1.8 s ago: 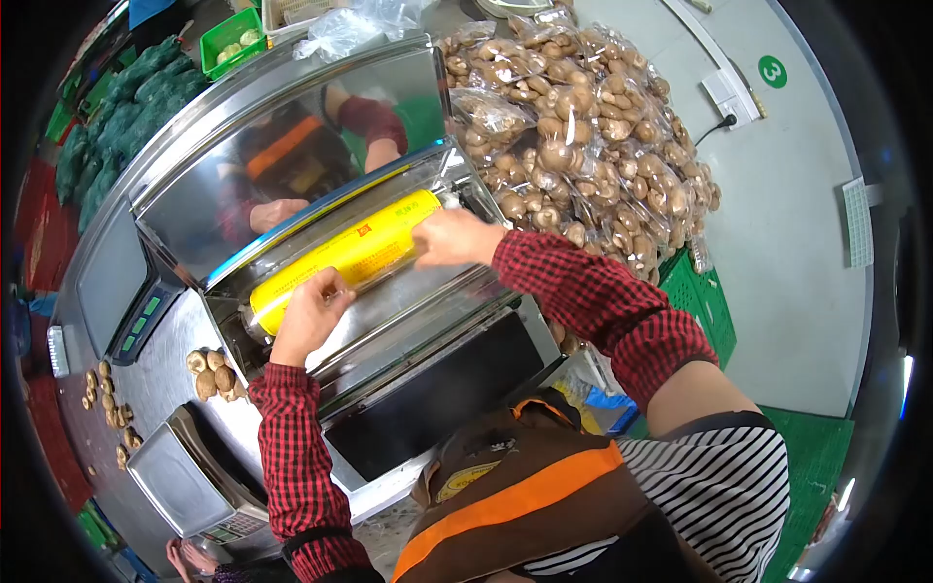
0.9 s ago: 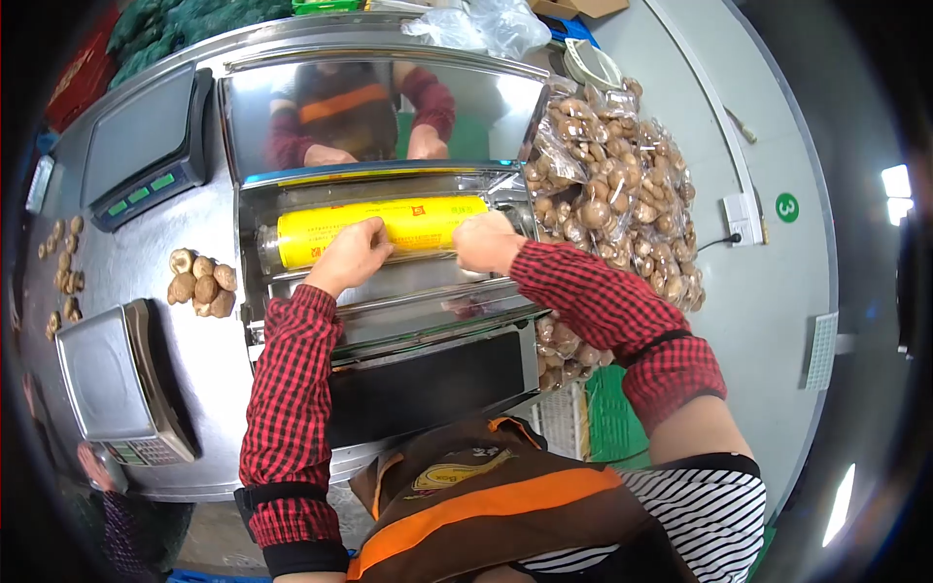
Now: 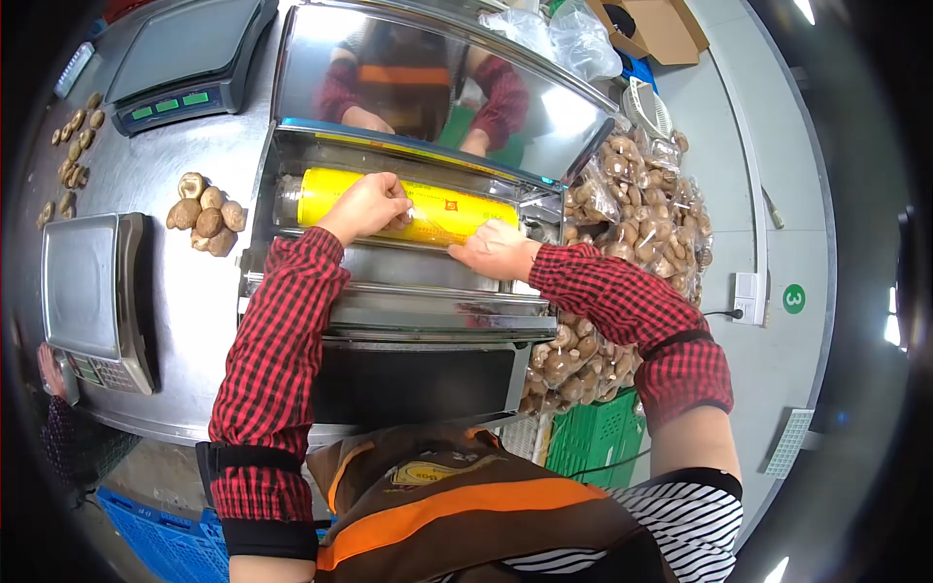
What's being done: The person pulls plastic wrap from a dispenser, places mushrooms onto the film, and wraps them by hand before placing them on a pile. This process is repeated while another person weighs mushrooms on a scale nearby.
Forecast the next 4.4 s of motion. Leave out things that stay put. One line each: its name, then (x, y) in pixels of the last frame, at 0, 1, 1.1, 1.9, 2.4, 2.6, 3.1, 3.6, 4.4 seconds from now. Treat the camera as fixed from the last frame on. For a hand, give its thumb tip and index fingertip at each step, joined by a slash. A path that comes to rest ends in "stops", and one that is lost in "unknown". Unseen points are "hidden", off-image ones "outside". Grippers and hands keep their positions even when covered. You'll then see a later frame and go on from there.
yellow roll of plastic wrap: (410, 208) (413, 212) (414, 213) (415, 206) (385, 206) (382, 203) (388, 209) stops
scrap of clear plastic film: hidden (476, 210) (472, 204) (434, 234) (393, 224) (408, 223) (413, 364) (375, 425) (166, 377)
left hand: (408, 200)/(402, 208) (422, 188)/(414, 187) (417, 183)/(405, 179) (359, 201)/(352, 211) (349, 185)/(349, 194) (365, 184)/(363, 196) (334, 374)/(327, 377) (343, 441)/(344, 443) (176, 362)/(170, 363)
right hand: (471, 263)/(467, 257) (542, 253)/(549, 245) (534, 244)/(545, 239) (523, 240)/(531, 207) (467, 215)/(498, 185) (460, 223)/(488, 191) (467, 335)/(469, 324) (394, 449)/(396, 437) (489, 94)/(516, 81)

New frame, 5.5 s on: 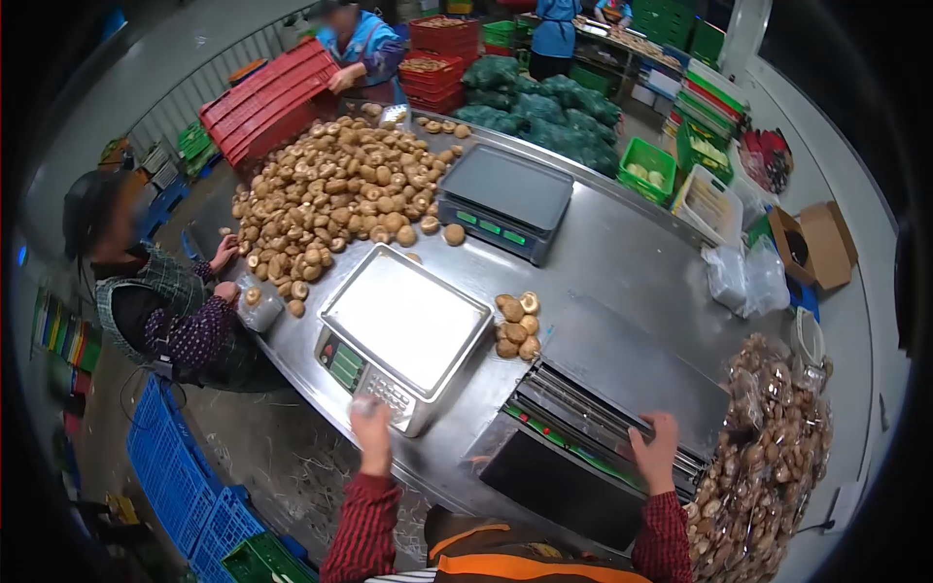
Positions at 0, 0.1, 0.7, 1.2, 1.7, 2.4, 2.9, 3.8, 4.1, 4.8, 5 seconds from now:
scrap of clear plastic film: (369, 408) (321, 439) hidden hidden hidden hidden hidden hidden hidden hidden hidden
clear tray of mushrooms: (516, 325) (516, 325) (516, 325) (516, 325) (537, 302) (611, 309) (651, 387) (652, 382) (652, 382) (640, 382) (635, 385)
sheet of clear plastic wrap: hidden hidden hidden hidden hidden hidden hidden (636, 433) (669, 351) (637, 382) (633, 385)
left hand: (383, 406)/(376, 400) (312, 433)/(304, 426) (319, 413)/(316, 415) (491, 367)/(498, 371) (516, 334)/(512, 333) (576, 307)/(576, 303) (611, 352)/(611, 333) (584, 381)/(571, 403) (655, 293)/(654, 296) (613, 389)/(614, 334) (591, 360)/(585, 357)
right hand: (633, 433)/(644, 421) (634, 430)/(645, 420) (641, 420)/(648, 413) (518, 285)/(529, 282) (520, 275)/(538, 275) (637, 276)/(643, 300) (677, 401)/(667, 406) (695, 453)/(698, 464) (735, 353)/(723, 345) (680, 394)/(676, 406) (686, 389)/(676, 390)

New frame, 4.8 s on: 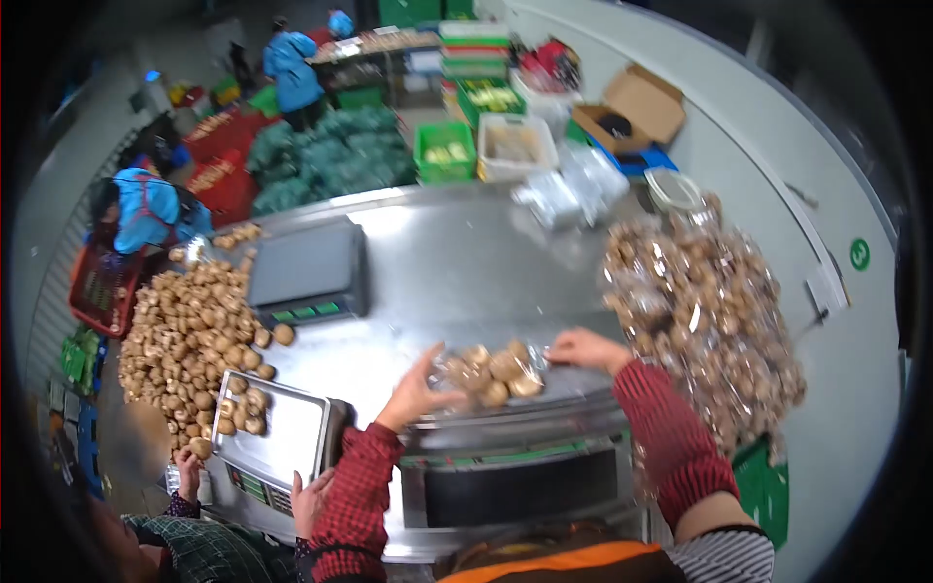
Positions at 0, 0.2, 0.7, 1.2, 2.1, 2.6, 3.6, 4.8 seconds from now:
clear tray of mushrooms: (491, 373) (496, 374) (511, 473) (544, 513) outside (559, 543) (743, 306) hidden
sheet of clear plastic wrap: (491, 373) (496, 374) (512, 471) (544, 512) outside (556, 541) hidden hidden
left hand: (465, 398)/(440, 347) (438, 380)/(435, 378) (448, 451)/(443, 461) (488, 480)/(474, 485) (540, 581)/(589, 567) (568, 522)/(587, 521) (558, 487)/(567, 490) (492, 487)/(494, 482)
right hand: (545, 354)/(553, 362) (552, 342)/(546, 347) (591, 455)/(579, 462) (610, 506)/(611, 513) (630, 506)/(601, 498) (601, 551)/(597, 511) (758, 305)/(751, 296) (548, 369)/(545, 371)

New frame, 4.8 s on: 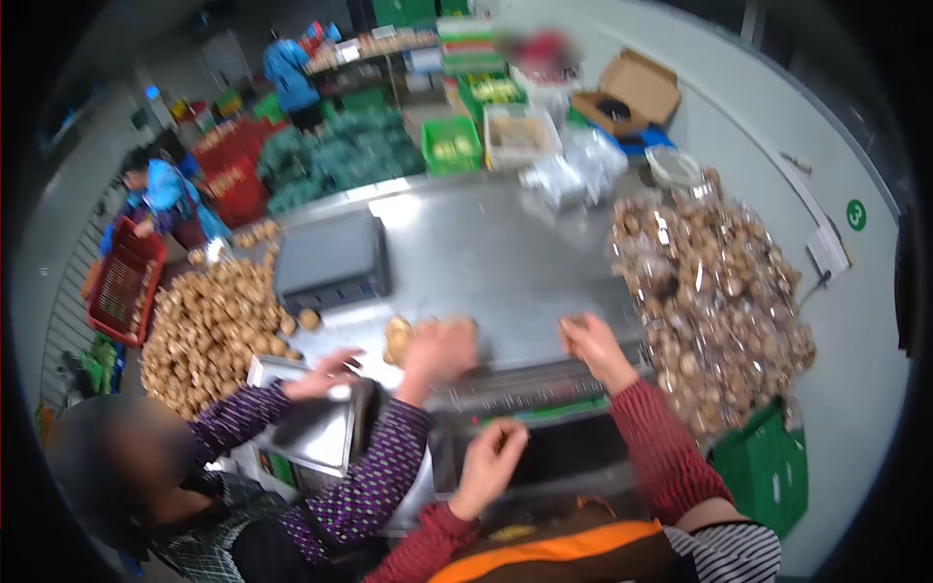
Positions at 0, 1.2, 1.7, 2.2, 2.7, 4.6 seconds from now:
clear tray of mushrooms: (418, 343) (418, 343) (418, 343) (507, 337) (504, 339) (653, 445)
sheet of clear plastic wrap: hidden hidden (526, 382) (509, 324) (505, 334) (669, 439)
left hand: (520, 435)/(521, 432) (439, 367)/(426, 371) (446, 384)/(437, 401) (479, 326)/(467, 307) (461, 356)/(458, 338) (636, 432)/(654, 448)
right hand: (564, 324)/(561, 327) (604, 351)/(616, 346) (593, 366)/(602, 375) (550, 278)/(540, 288) (551, 317)/(571, 330) (701, 424)/(691, 420)

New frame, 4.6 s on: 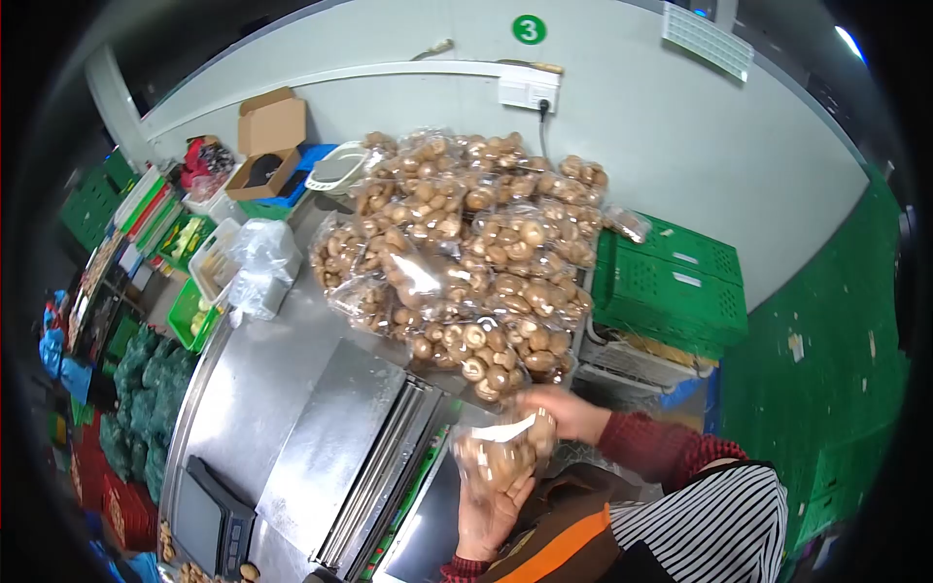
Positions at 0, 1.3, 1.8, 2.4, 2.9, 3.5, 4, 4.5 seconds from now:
clear tray of mushrooms: hidden outside outside outside outside outside outside (283, 545)
left hand: (466, 473)/(500, 463) outside outside outside outside outside outside (255, 565)/(268, 552)
right hand: (521, 401)/(511, 402) (276, 524)/(279, 520) outside/(305, 580) (261, 582)/(268, 580) outside outside outside (292, 521)/(290, 497)

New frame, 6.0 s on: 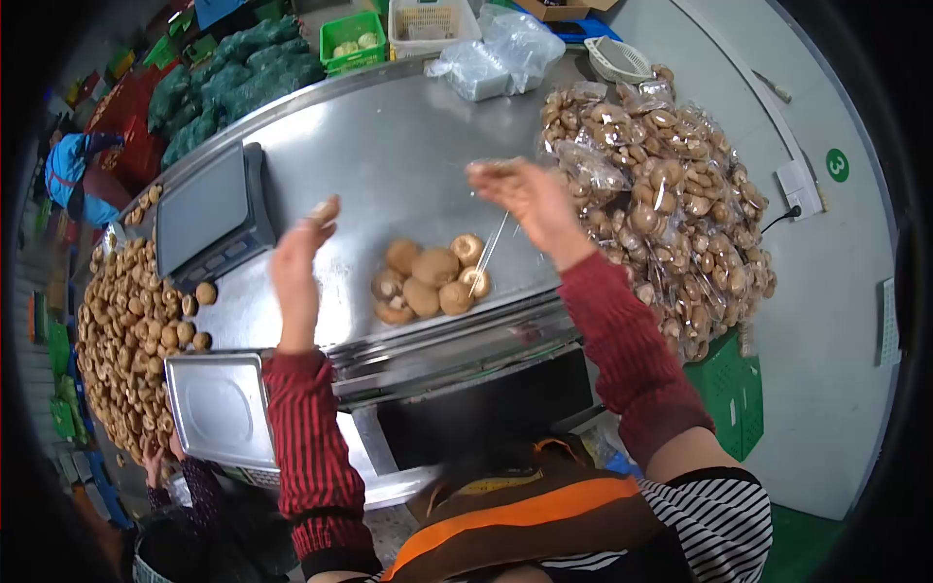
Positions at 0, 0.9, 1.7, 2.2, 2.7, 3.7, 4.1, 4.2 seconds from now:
clear tray of mushrooms: (429, 278) (426, 289) (524, 440) (560, 530) (665, 323) hidden hidden hidden
sheet of clear plastic wrap: (413, 248) (426, 285) (516, 434) (542, 522) (652, 319) hidden hidden hidden
single brown mushroom: hidden hidden hidden hidden hidden (224, 429) (174, 429) (182, 430)
left hand: (308, 235)/(330, 224) (356, 299)/(363, 316) (458, 404)/(442, 418) (543, 520)/(567, 491) (532, 373)/(564, 379) (242, 433)/(212, 423) (185, 430)/(166, 432) (182, 437)/(179, 429)
right hand: (517, 169)/(496, 178) (495, 242)/(488, 247) (578, 416)/(577, 423) (533, 503)/(520, 484) (672, 347)/(667, 335) (212, 376)/(219, 372) (216, 397)/(222, 389) (204, 415)/(202, 396)

